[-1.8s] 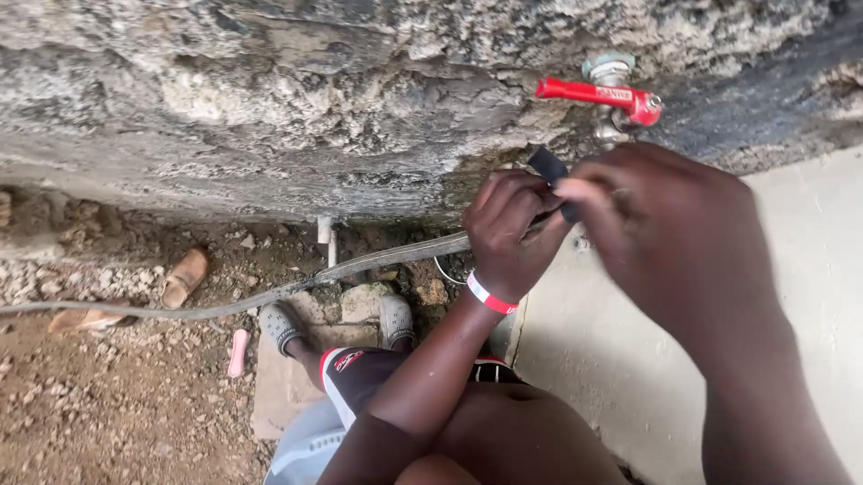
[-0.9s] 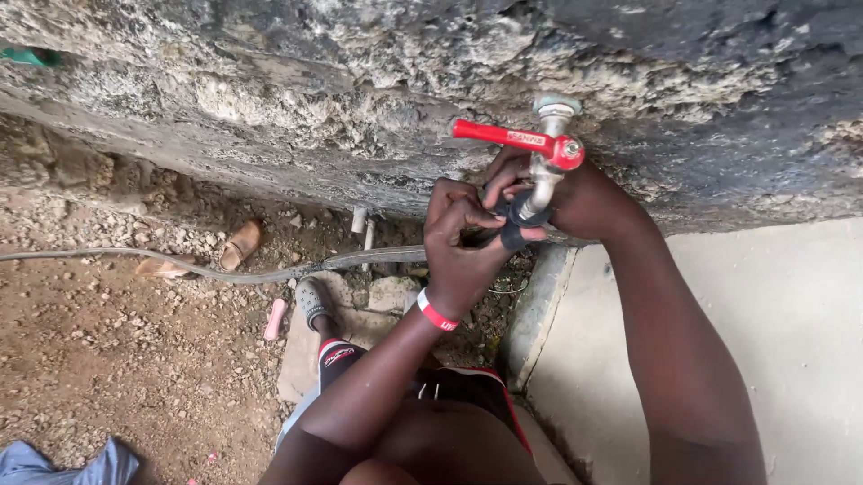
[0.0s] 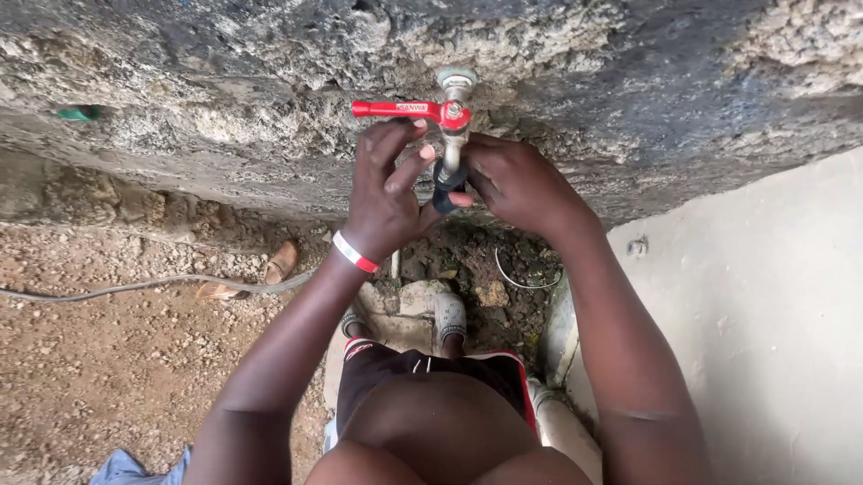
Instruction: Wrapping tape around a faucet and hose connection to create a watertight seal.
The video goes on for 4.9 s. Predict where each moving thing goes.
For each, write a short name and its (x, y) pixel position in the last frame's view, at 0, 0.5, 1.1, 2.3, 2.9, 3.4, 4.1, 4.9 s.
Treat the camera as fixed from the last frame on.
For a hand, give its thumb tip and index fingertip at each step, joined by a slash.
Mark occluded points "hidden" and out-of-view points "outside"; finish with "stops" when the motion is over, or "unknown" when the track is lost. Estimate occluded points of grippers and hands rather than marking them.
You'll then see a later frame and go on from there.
black rubber tape strip: (445, 191) (443, 191) (442, 190) (447, 177) (452, 176) (453, 179) (458, 187) (441, 184)
left hand: (467, 196)/(431, 155) (468, 189)/(490, 179) (452, 185)/(401, 136) (469, 191)/(428, 168) (444, 192)/(440, 170) (400, 160)/(414, 121) (425, 213)/(430, 223) (437, 240)/(422, 250)
right hand: (474, 172)/(465, 178) (463, 169)/(441, 162) (462, 150)/(450, 156) (445, 209)/(467, 180) (483, 175)/(477, 186) (452, 151)/(455, 167) (436, 166)/(435, 167) (445, 204)/(442, 237)

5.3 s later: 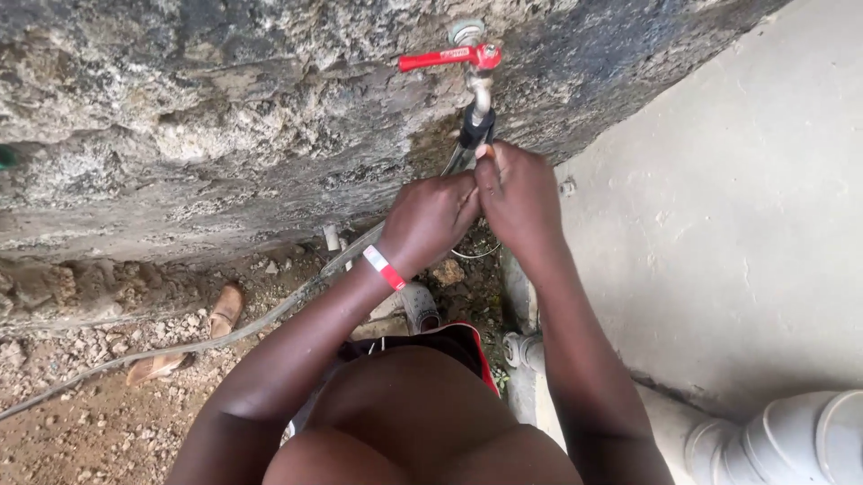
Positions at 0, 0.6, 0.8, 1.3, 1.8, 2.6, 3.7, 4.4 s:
black rubber tape strip: (475, 132) (469, 130) (465, 135) (459, 137) (470, 133) (457, 140) (485, 127) (473, 124)
left hand: (479, 194)/(465, 209) (445, 186)/(442, 192) (431, 194)/(429, 195) (415, 168)/(407, 165) (443, 112)/(440, 113) (442, 127)/(436, 99) (481, 133)/(464, 127) (490, 135)/(468, 132)
right hand: (485, 157)/(484, 185) (471, 148)/(465, 186) (478, 151)/(458, 184) (517, 161)/(496, 180) (501, 120)/(480, 103) (477, 111)/(477, 120) (536, 125)/(540, 137) (470, 190)/(486, 200)

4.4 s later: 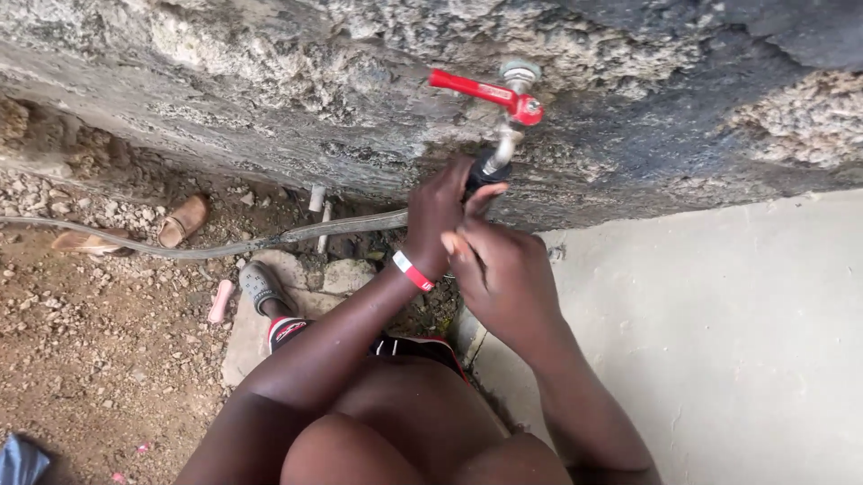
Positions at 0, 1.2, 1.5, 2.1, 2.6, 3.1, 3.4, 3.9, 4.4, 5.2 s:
black rubber tape strip: (485, 172) (469, 167) (487, 172) (482, 181) (484, 177) (489, 170) (495, 173) (504, 180) (512, 186) (486, 172)
left hand: (499, 188)/(480, 175) (483, 171)/(465, 165) (505, 181)/(480, 157) (508, 186)/(486, 167) (494, 181)/(461, 123) (509, 175)/(546, 161) (508, 153)/(589, 157) (520, 171)/(569, 134) (510, 160)/(581, 138) (494, 168)/(496, 132)
right hand: (449, 241)/(463, 256) (482, 160)/(488, 156) (532, 163)/(527, 135) (500, 156)/(485, 151) (527, 154)/(515, 165) (524, 184)/(516, 179) (513, 207)/(524, 176) (493, 213)/(505, 190) (513, 183)/(502, 166) (510, 172)/(502, 161)

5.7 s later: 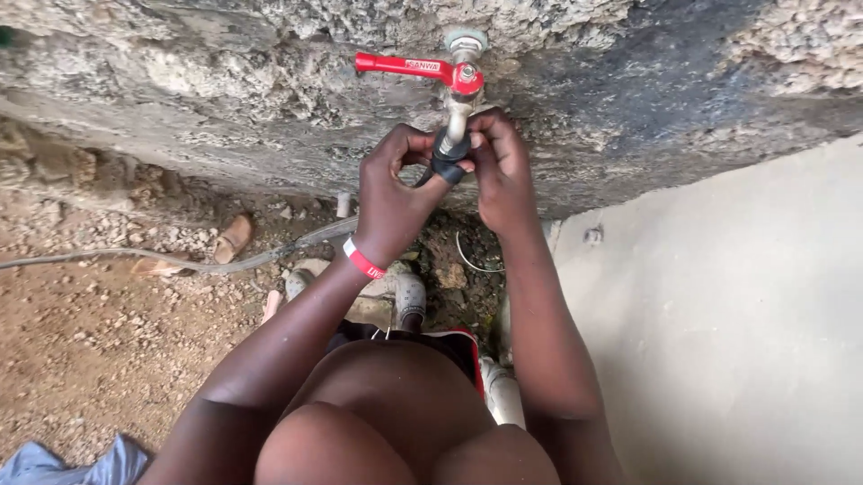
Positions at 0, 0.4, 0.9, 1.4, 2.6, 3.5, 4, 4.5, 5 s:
black rubber tape strip: (449, 162) (449, 163) (450, 166) (453, 171) (466, 167) (469, 164) hidden hidden hidden
left hand: (465, 167)/(436, 145) (461, 169)/(441, 148) (455, 164)/(399, 111) (472, 154)/(467, 135) (466, 162)/(513, 124) (462, 168)/(516, 135) (464, 166)/(518, 157) (476, 159)/(494, 172) (486, 160)/(490, 184)
right hand: (478, 136)/(467, 137) (460, 146)/(462, 152) (481, 149)/(477, 170) (472, 166)/(486, 187) (463, 205)/(478, 158) (477, 165)/(474, 154) (464, 166)/(473, 155) (477, 158)/(475, 154) (464, 160)/(458, 157)

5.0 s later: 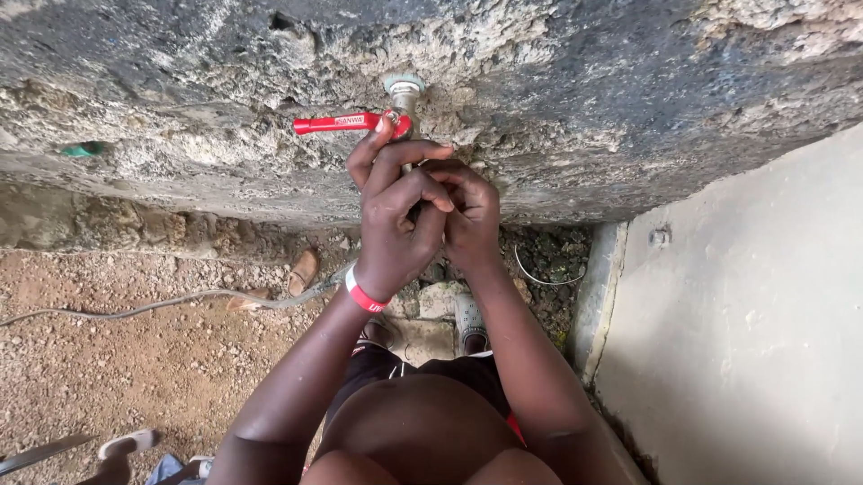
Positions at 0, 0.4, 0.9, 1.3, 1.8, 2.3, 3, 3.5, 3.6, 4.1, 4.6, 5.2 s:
left hand: (443, 187)/(444, 212) (441, 190)/(444, 214) (431, 189)/(444, 176) (423, 209)/(383, 170) (422, 204)/(395, 180) (419, 206)/(380, 166) (431, 205)/(407, 163) (428, 205)/(409, 168) (430, 204)/(407, 170) (422, 202)/(403, 178) (422, 208)/(402, 173) (414, 204)/(409, 159)
right hand: (433, 189)/(427, 186) (435, 182)/(430, 183) (429, 181)/(430, 177) (427, 183)/(429, 181) (434, 180)/(434, 180) (441, 183)/(440, 182) (438, 184)/(439, 181) (454, 185)/(456, 182) (455, 189)/(455, 179) (433, 201)/(442, 176) (434, 196)/(441, 183) (427, 190)/(429, 193)

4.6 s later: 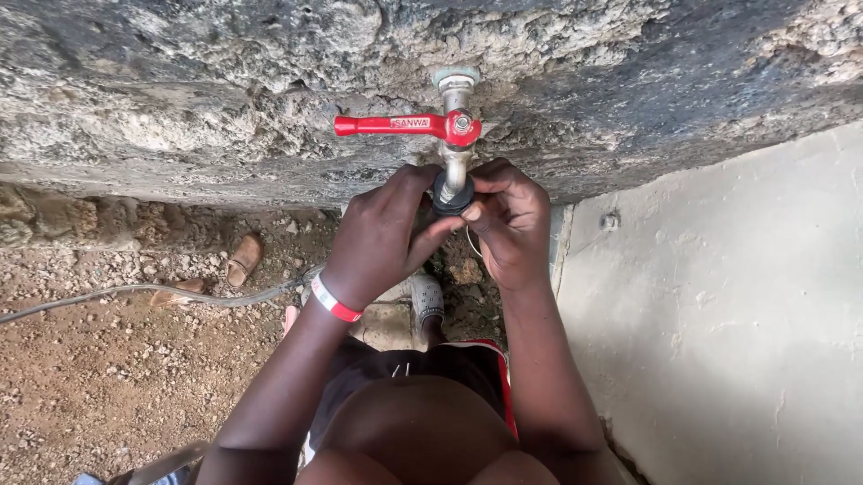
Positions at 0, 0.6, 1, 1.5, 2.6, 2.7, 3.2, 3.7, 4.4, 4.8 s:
left hand: (465, 220)/(438, 179) (453, 214)/(443, 163) (451, 213)/(442, 167) (449, 208)/(442, 168) (439, 221)/(431, 178) (439, 221)/(433, 173) (429, 209)/(435, 180) (457, 252)/(446, 253) (425, 214)/(436, 162) (444, 243)/(433, 238)
right hand: (468, 204)/(472, 188) (474, 202)/(474, 205) (471, 217)/(467, 211) (467, 203)/(469, 202) (471, 216)/(478, 190) (465, 217)/(475, 187) (464, 217)/(470, 188) (468, 229)/(457, 227) (441, 169)/(417, 158) (477, 182)/(458, 196)

